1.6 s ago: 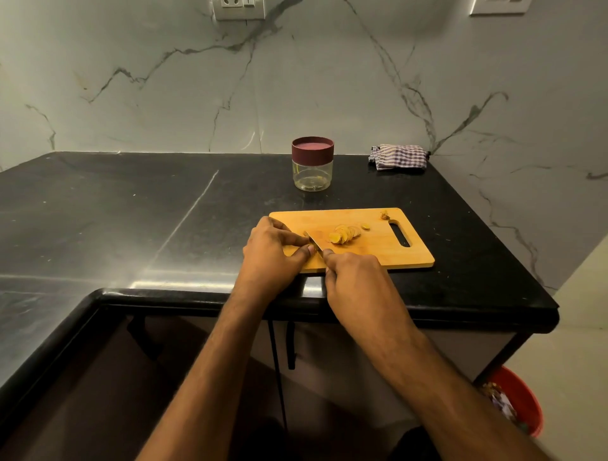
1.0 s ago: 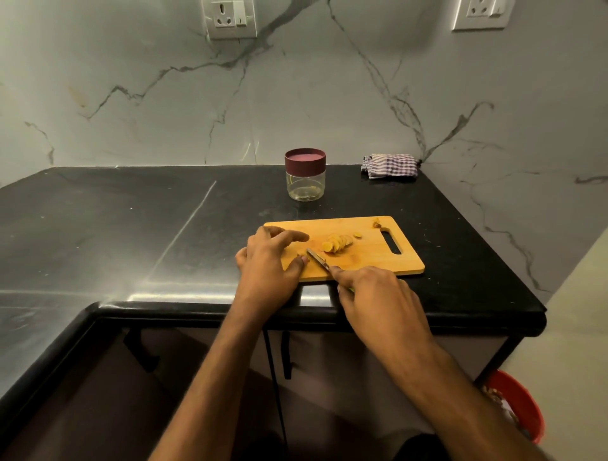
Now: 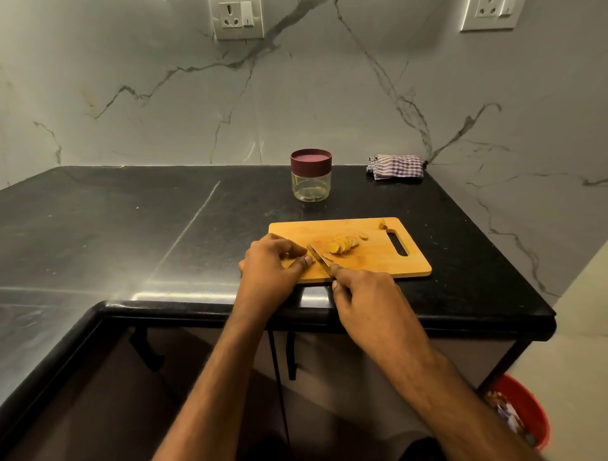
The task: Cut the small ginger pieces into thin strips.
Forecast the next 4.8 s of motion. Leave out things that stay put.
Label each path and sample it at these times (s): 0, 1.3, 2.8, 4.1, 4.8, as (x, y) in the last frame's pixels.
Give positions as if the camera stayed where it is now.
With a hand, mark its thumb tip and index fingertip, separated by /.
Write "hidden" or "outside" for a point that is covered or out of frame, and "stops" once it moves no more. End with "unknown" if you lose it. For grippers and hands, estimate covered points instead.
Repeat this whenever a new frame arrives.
left hand: (315, 254)/(310, 250) (314, 253)/(311, 241) (314, 254)/(314, 253) (317, 257)/(330, 248) (316, 254)/(312, 254)
right hand: (331, 271)/(325, 250) (341, 278)/(333, 247) (331, 282)/(323, 258) (344, 282)/(336, 249) (335, 274)/(330, 248)

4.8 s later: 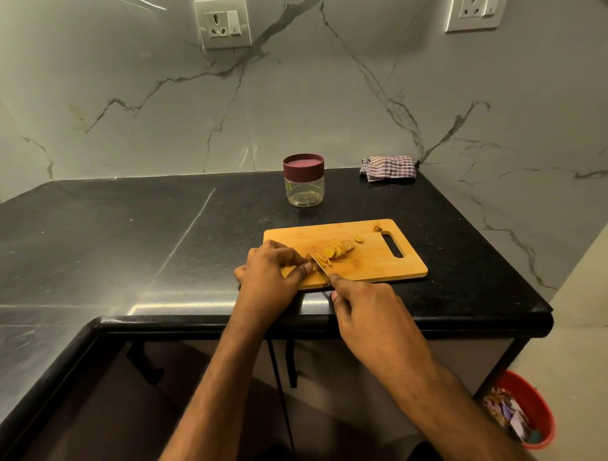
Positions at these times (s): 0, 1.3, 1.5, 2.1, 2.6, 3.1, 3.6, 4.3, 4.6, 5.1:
left hand: (311, 260)/(307, 260) (313, 259)/(309, 250) (312, 260)/(318, 253) (310, 260)/(307, 264) (307, 260)/(310, 265) (311, 264)/(310, 258) (311, 264)/(311, 263) stops
right hand: (330, 280)/(325, 253) (340, 286)/(330, 257) (339, 287)/(331, 258) (331, 282)/(325, 258) (329, 283)/(324, 256) (330, 285)/(323, 258) (328, 286)/(322, 258) (330, 285)/(326, 258) (328, 283)/(324, 257) (323, 289)/(316, 270)

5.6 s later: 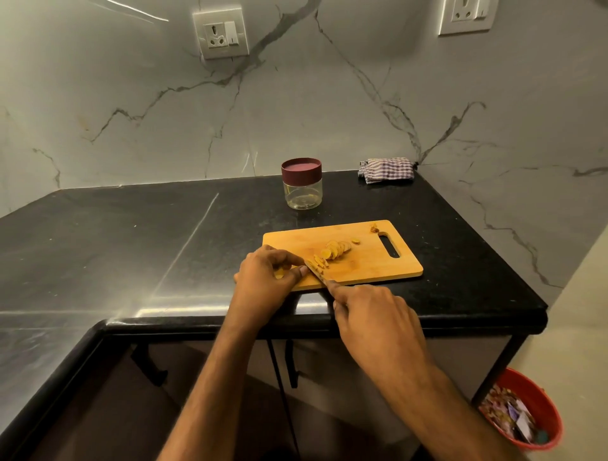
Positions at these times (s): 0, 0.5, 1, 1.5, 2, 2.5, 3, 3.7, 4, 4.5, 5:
small knife with green handle: (321, 278) (322, 281) (319, 274) (328, 270) (325, 274) (308, 267) (323, 273) (344, 272) (357, 264) (338, 269) (332, 268)
ginger slice cut into strips: (313, 266) (312, 267) (312, 266) (311, 264) (306, 262) (287, 261) (287, 263) hidden hidden hidden hidden
left hand: (309, 265)/(307, 260) (308, 266)/(322, 256) (306, 267)/(302, 261) (306, 261)/(304, 263) (306, 258)/(297, 249) (279, 244)/(285, 253) (310, 258)/(300, 245) (322, 257)/(309, 240) (330, 248)/(313, 225) (312, 249)/(311, 235) (297, 250)/(295, 244)
right hand: (335, 290)/(323, 258) (329, 290)/(322, 265) (326, 284)/(321, 260) (336, 282)/(332, 254) (332, 284)/(326, 261) (315, 281)/(313, 253) (331, 282)/(326, 258) (355, 280)/(347, 259) (370, 269)/(362, 254) (349, 277)/(342, 256) (342, 274)/(337, 256)

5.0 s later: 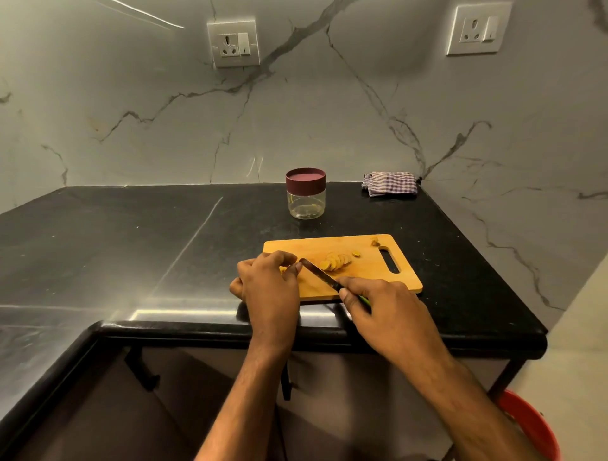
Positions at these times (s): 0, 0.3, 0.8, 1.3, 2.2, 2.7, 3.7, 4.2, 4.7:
small knife with green handle: (331, 281) (339, 275) (343, 263) (344, 266) (336, 287) (339, 286) (331, 287) stops
small ginger slice: hidden hidden (330, 267) (329, 267) (318, 274) (321, 276) (318, 277) stops
left hand: (297, 260)/(295, 254) (304, 261)/(303, 254) (328, 262)/(312, 230) (326, 261)/(313, 229) (315, 271)/(317, 259) (320, 271)/(316, 255) (319, 270)/(307, 255) (311, 270)/(312, 266) (310, 270)/(311, 267)
right hand: (340, 288)/(337, 269) (348, 281)/(344, 263) (354, 269)/(350, 258) (355, 272)/(353, 258) (345, 297)/(341, 271) (350, 296)/(346, 270) (340, 297)/(336, 272) stops

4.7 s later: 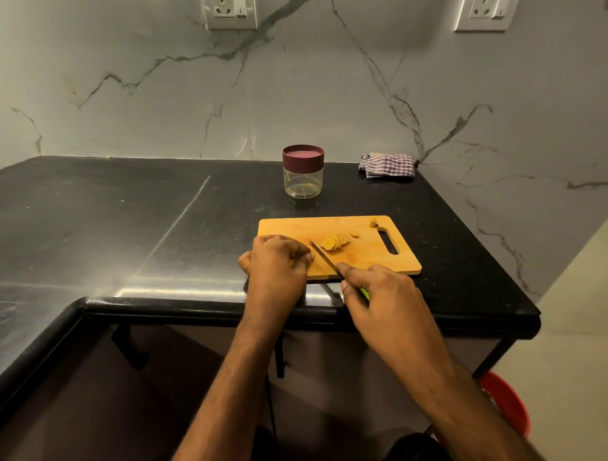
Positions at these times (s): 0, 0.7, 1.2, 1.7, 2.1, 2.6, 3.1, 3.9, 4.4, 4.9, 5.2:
small knife with green handle: (333, 266) (329, 267) (332, 268) (341, 264) (317, 255) (329, 251) (334, 264) (336, 269) (337, 269) (338, 270) (328, 259)
small ginger slice: (313, 256) (312, 256) (315, 256) (312, 251) (305, 255) (297, 260) (309, 256) (317, 257) stops
left hand: (308, 249)/(310, 246) (309, 249)/(311, 245) (309, 251)/(321, 239) (308, 250)/(303, 226) (308, 251)/(287, 217) (310, 250)/(288, 217) (313, 250)/(285, 220) (316, 255)/(316, 246) (316, 252)/(317, 250) stops
right hand: (341, 276)/(336, 251) (336, 277)/(330, 260) (342, 280)/(332, 256) (352, 272)/(345, 251) (327, 263)/(320, 249) (340, 256)/(332, 241) (346, 269)/(341, 253) (344, 278)/(339, 258) (345, 278)/(341, 260) (346, 277)/(342, 257) (336, 262)/(332, 264)

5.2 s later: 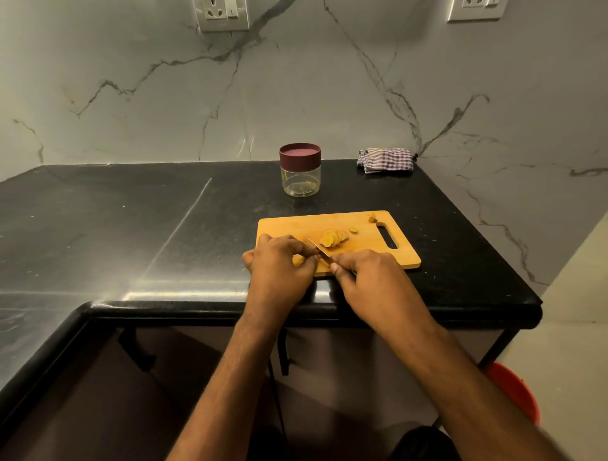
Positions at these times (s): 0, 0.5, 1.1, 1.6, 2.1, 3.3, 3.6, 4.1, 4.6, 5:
small knife with green handle: (326, 256) (341, 267) (318, 262) (334, 263) (340, 263) (332, 253) (351, 253) (343, 231) (344, 231) (337, 235)
small ginger slice: (317, 257) (319, 255) (294, 247) (286, 244) hidden (284, 248) (284, 248) (284, 248) (284, 248) hidden
left hand: (315, 249)/(317, 248) (315, 251)/(315, 249) (291, 234)/(296, 232) (289, 237)/(285, 233) (317, 251)/(313, 248) (313, 247)/(307, 238) (324, 248)/(316, 240) (335, 250)/(325, 246) (299, 235)/(292, 241) (314, 247)/(308, 245)
right hand: (334, 259)/(331, 260) (353, 277)/(344, 254) (328, 275)/(317, 244) (346, 276)/(336, 247) (349, 269)/(345, 249) (347, 266)/(338, 237) (357, 260)/(353, 237) (352, 241)/(351, 225) (353, 242)/(353, 225) (349, 250)/(347, 231)

